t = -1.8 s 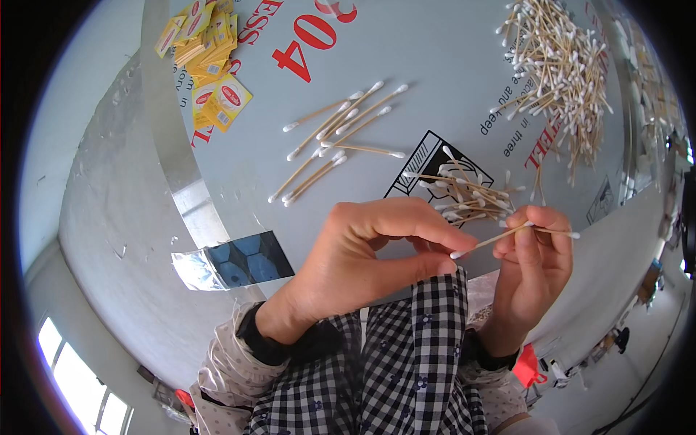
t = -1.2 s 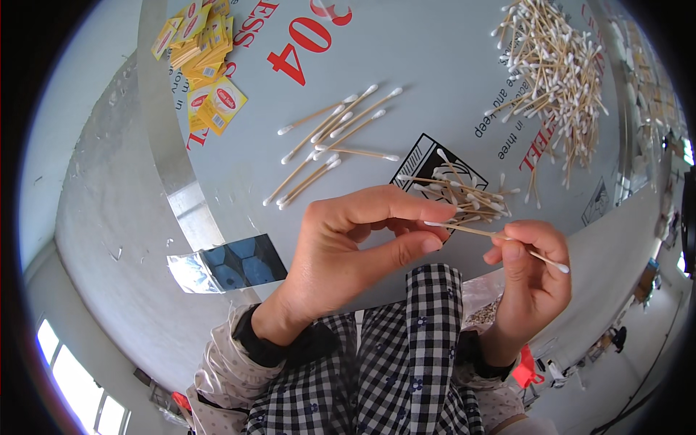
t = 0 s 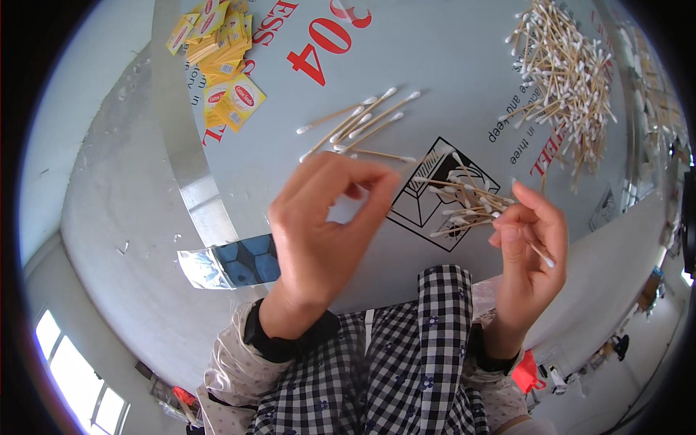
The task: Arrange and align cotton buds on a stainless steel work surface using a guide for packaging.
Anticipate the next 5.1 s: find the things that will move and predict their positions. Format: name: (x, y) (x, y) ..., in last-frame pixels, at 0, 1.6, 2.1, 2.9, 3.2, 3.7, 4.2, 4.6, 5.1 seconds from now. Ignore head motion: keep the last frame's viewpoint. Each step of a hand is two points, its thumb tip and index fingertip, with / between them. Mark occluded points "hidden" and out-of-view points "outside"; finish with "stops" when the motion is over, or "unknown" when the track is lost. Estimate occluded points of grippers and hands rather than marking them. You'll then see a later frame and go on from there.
wooden cotton bud: hidden hidden hidden hidden hidden (467, 221) (473, 219) (461, 229) (465, 250)
left hand: (384, 185)/(378, 179) (392, 218)/(402, 217) (412, 187)/(410, 185) (446, 182)/(467, 164) (418, 181)/(440, 163) (409, 208)/(432, 189) (434, 244)/(440, 229) (433, 241)/(437, 230) (452, 257)/(452, 237)
right hand: (502, 222)/(518, 190) (532, 262)/(541, 253) (488, 268)/(496, 239) (529, 269)/(546, 251) (504, 216)/(509, 198) (528, 219)/(535, 206) (521, 199)/(524, 189) (478, 241)/(477, 223) (463, 255)/(468, 246)

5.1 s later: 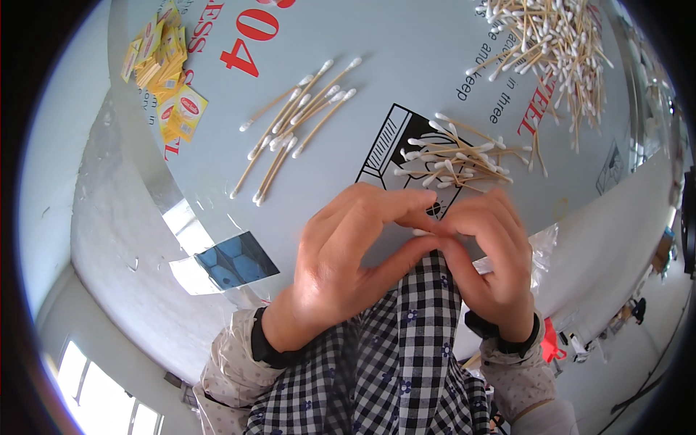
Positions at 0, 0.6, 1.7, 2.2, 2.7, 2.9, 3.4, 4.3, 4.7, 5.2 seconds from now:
wooden cotton bud: (437, 234) (443, 249) (434, 232) (440, 231) (442, 231) (440, 232) (440, 230) (434, 229) (429, 243) hidden
left hand: (428, 241)/(420, 221) (419, 247)/(430, 213) (380, 216)/(380, 207) (385, 221)/(382, 213) (384, 231)/(380, 221) (382, 234)/(379, 226) (382, 234)/(376, 228) (384, 230)/(375, 228) (397, 238)/(382, 234) (396, 238)/(380, 241)
right hand: (444, 237)/(446, 227) (443, 265)/(443, 252) (513, 236)/(458, 221) (509, 238)/(461, 220) (486, 240)/(469, 218) (489, 234)/(481, 219) (491, 228)/(492, 216) (488, 225)/(500, 211) (461, 241)/(461, 227) (462, 177)/(467, 129)

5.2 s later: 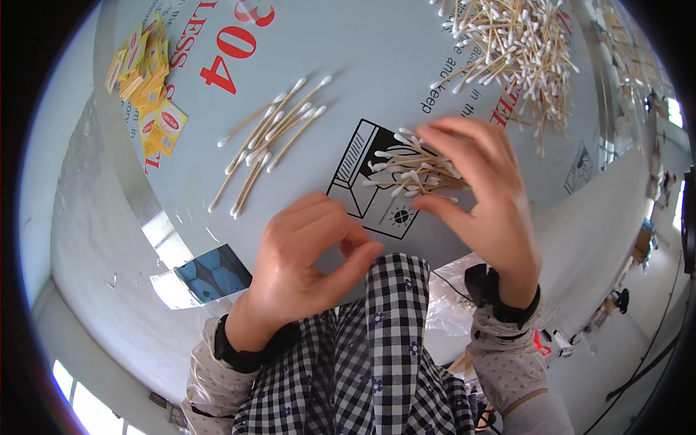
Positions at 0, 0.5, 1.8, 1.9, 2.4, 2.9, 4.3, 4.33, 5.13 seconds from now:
bunch of wooden cotton buds: (266, 139) (266, 139) (266, 139) (266, 139) (271, 144) (283, 148) (281, 157) (289, 170) (281, 188)
small loose pile of cotton buds: (415, 170) (497, 208) hidden hidden hidden hidden hidden hidden hidden
left hand: (369, 246)/(354, 249) (357, 247)/(349, 248) (260, 270)/(256, 269) (183, 227)/(179, 212) (269, 206)/(234, 162) (248, 209)/(241, 195) (363, 199)/(276, 118) (366, 213)/(284, 130) (278, 200)/(236, 152)
right hand: (431, 186)/(434, 140) (501, 216)/(505, 199) (533, 246)/(535, 229) (526, 246)/(528, 231) (355, 124)/(314, 97) (348, 134)/(335, 126) (499, 114)/(484, 80) (500, 108)/(483, 73) (341, 108)/(324, 93)

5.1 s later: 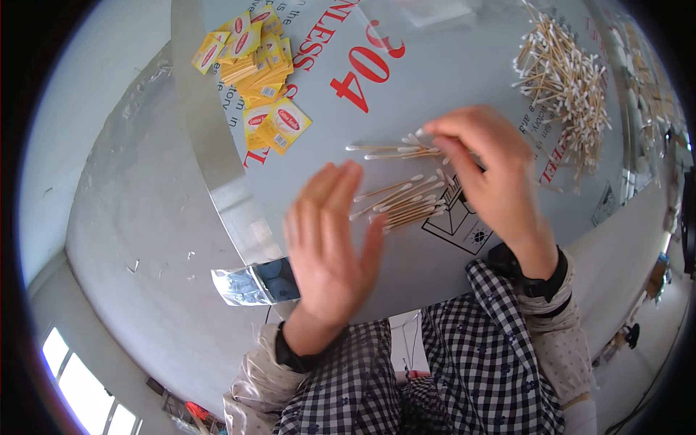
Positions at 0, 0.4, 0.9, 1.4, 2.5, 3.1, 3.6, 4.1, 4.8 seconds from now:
small handful of cotton buds: (405, 149) (428, 147) (428, 147) (428, 147) (428, 147) (428, 147) (428, 147) hidden hidden
wooden cotton bud: hidden hidden hidden (466, 191) (496, 181) hidden hidden hidden hidden
left hand: (377, 213)/(358, 165) (375, 171)/(375, 153) (359, 183)/(356, 174) unknown
right hand: (444, 144)/(438, 131) (553, 171)/(552, 147) (464, 186)/(457, 180) (489, 138)/(490, 123) (471, 189)/(472, 176) (560, 282)/(561, 274) (519, 184)/(515, 162) (503, 147)/(507, 126) (512, 107)/(521, 104)

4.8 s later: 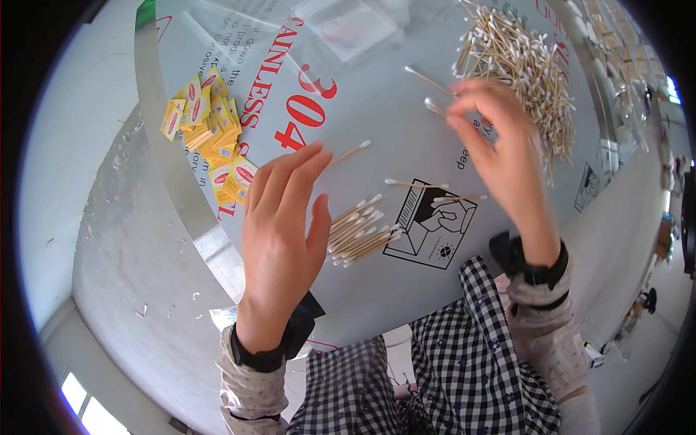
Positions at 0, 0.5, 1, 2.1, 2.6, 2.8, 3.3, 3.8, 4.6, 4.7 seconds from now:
bunch of wooden cotton buds: (359, 232) (359, 232) (359, 232) (363, 229) (362, 229) (353, 231) (353, 231) (360, 229) (369, 230) (360, 209)
left hand: (317, 198)/(325, 162) (325, 221)/(338, 203) (349, 224)/(354, 175) (377, 251)/(362, 184) (366, 263)/(340, 200) (343, 258)/(298, 200) (304, 282)/(264, 199) (283, 257)/(264, 169) (227, 294)/(237, 241) (240, 289)/(239, 224)
right hand: (455, 118)/(463, 114) (412, 179)/(416, 176) (456, 191)/(456, 185) (520, 215)/(543, 220) (523, 235)/(526, 215) (468, 185)/(463, 169) (365, 200)/(357, 196) (420, 197)/(386, 143) (399, 273)/(400, 296) (399, 241)/(393, 267)

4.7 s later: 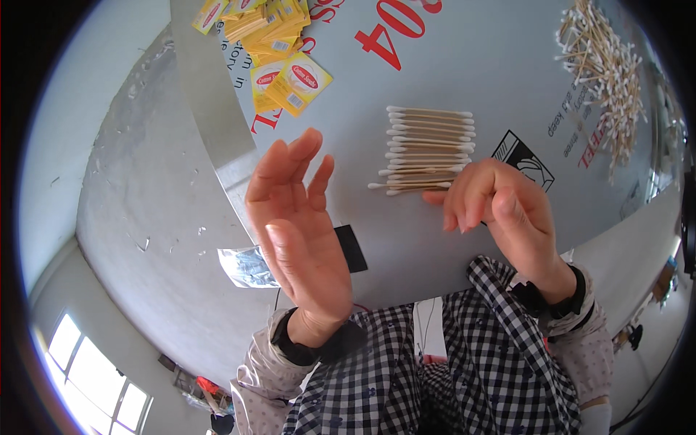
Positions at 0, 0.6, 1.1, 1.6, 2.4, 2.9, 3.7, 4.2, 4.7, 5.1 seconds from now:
wooden cotton bud: hidden hidden hidden hidden (441, 189) (447, 264) (427, 237) (430, 256) (448, 192) (448, 186)
left hand: (268, 228)/(274, 139) (337, 151)/(341, 56) (390, 179)/(364, 139) (388, 197)/(403, 188) (409, 196)/(409, 190) (415, 268)/(428, 257) (392, 199)/(396, 195) (397, 210)/(418, 174) (437, 201)/(428, 119) (435, 188)/(427, 93)
right hand: (496, 194)/(469, 226) (558, 138)/(505, 68) (455, 230)/(461, 215) (468, 220)/(475, 216) (472, 179)/(479, 176) (468, 278)/(473, 252) (573, 242)/(577, 235) (464, 281)/(468, 277) (472, 207)/(475, 199) (469, 190)/(481, 186)

